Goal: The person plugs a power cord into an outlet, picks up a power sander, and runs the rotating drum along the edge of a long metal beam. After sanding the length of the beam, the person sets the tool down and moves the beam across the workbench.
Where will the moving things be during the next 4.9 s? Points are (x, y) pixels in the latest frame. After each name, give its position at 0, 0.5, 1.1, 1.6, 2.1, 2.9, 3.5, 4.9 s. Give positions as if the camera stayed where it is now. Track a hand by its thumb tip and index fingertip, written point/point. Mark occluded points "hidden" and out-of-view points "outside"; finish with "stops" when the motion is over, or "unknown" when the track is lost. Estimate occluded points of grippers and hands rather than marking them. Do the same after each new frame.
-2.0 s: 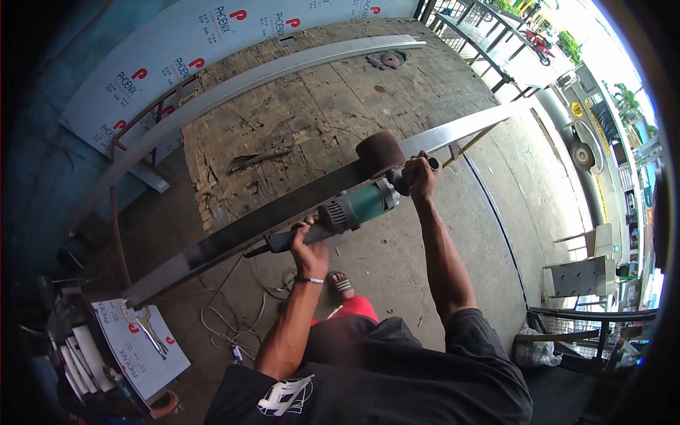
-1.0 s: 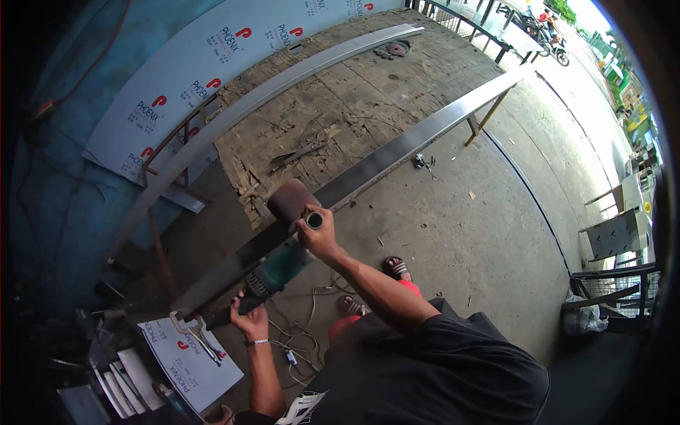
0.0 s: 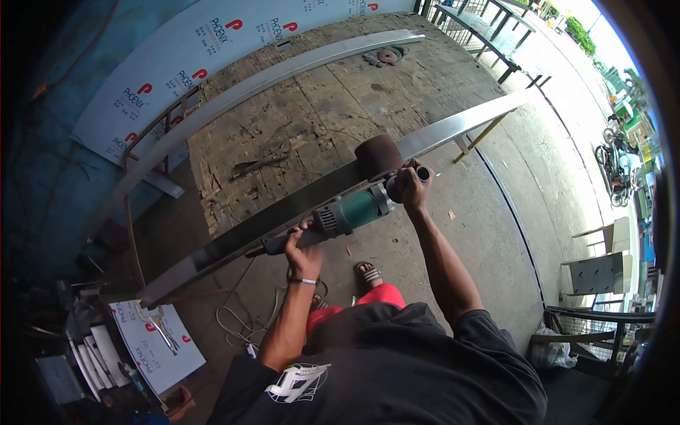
green power drum sander: (355, 208) (239, 280) (369, 190) (425, 163) (321, 229) (474, 139) (405, 186) (499, 127)
left hand: (299, 230)/(296, 228) (198, 302)/(196, 299) (310, 218)/(307, 215) (375, 185)/(372, 182) (265, 270)/(262, 268) (436, 153)/(433, 151) (341, 224)/(338, 221) (464, 141)/(461, 140)
right hand: (406, 163)/(409, 174) (257, 245)/(270, 249) (414, 145)/(418, 154) (465, 126)/(468, 136) (354, 184)/(362, 191) (504, 111)/(507, 118) (435, 149)/(440, 152) (520, 107)/(522, 114)

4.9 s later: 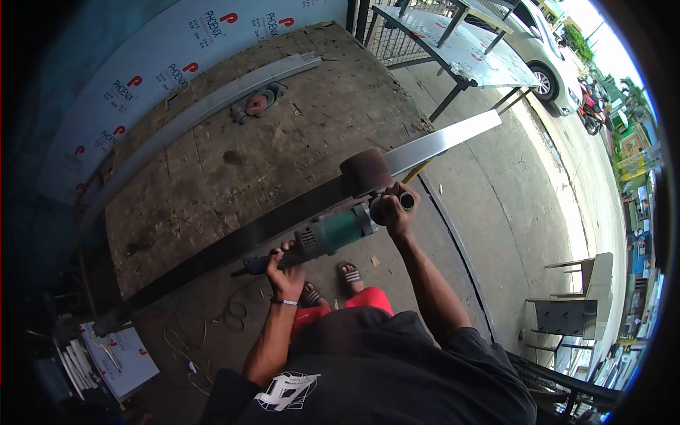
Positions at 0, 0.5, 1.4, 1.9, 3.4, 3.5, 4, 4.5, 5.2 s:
green power drum sander: (338, 229) (245, 283) (453, 168) (383, 209) (483, 144) (483, 144) (508, 133) (489, 144) (501, 135)
left hand: (279, 252)/(277, 248) (196, 308)/(194, 305) (405, 184)/(401, 180) (315, 244)/(311, 240) (447, 167)/(443, 164) (446, 166)/(442, 162) (480, 141)/(478, 138) (452, 165)/(449, 161) (469, 149)/(465, 147)
right hand: (388, 190)/(395, 200) (270, 256)/(282, 255) (490, 142)/(492, 151) (420, 175)/(424, 181) (505, 125)/(506, 134) (506, 125)/(506, 133) (529, 121)/(532, 127) (513, 126)/(515, 133) (524, 121)/(526, 127)

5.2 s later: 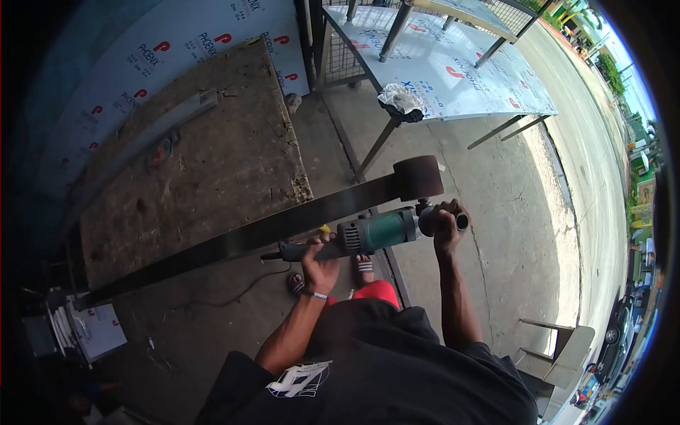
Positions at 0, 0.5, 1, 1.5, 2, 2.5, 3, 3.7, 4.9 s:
green power drum sander: (384, 229) (226, 288) (307, 270) (285, 278) (157, 317) (213, 298) (207, 297) (125, 321) (121, 317)
left hand: (320, 245)/(317, 240) (185, 306)/(184, 302) (250, 278)/(249, 274) (236, 286)/(234, 282) (137, 326)/(136, 324) (181, 300)/(180, 295) (177, 297)/(176, 293) (115, 324)/(114, 321) (113, 319)/(113, 317)
right hand: (444, 208)/(448, 218) (253, 271)/(266, 275) (377, 242)/(382, 251) (350, 251)/(355, 259) (168, 303)/(177, 307) (259, 279)/(265, 287) (246, 283)/(253, 290) (125, 316)/(135, 318) (121, 310)/(128, 312)

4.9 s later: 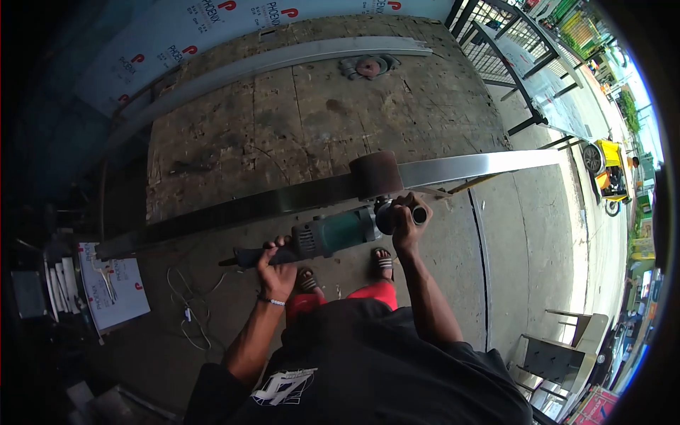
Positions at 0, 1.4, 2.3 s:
green power drum sander: (342, 231) (235, 252) (198, 265)
left hand: (273, 248)/(271, 243) (194, 261)/(194, 257) (165, 265)/(167, 263)
right hand: (401, 202)/(402, 210) (282, 229)/(285, 236) (244, 240)/(244, 255)

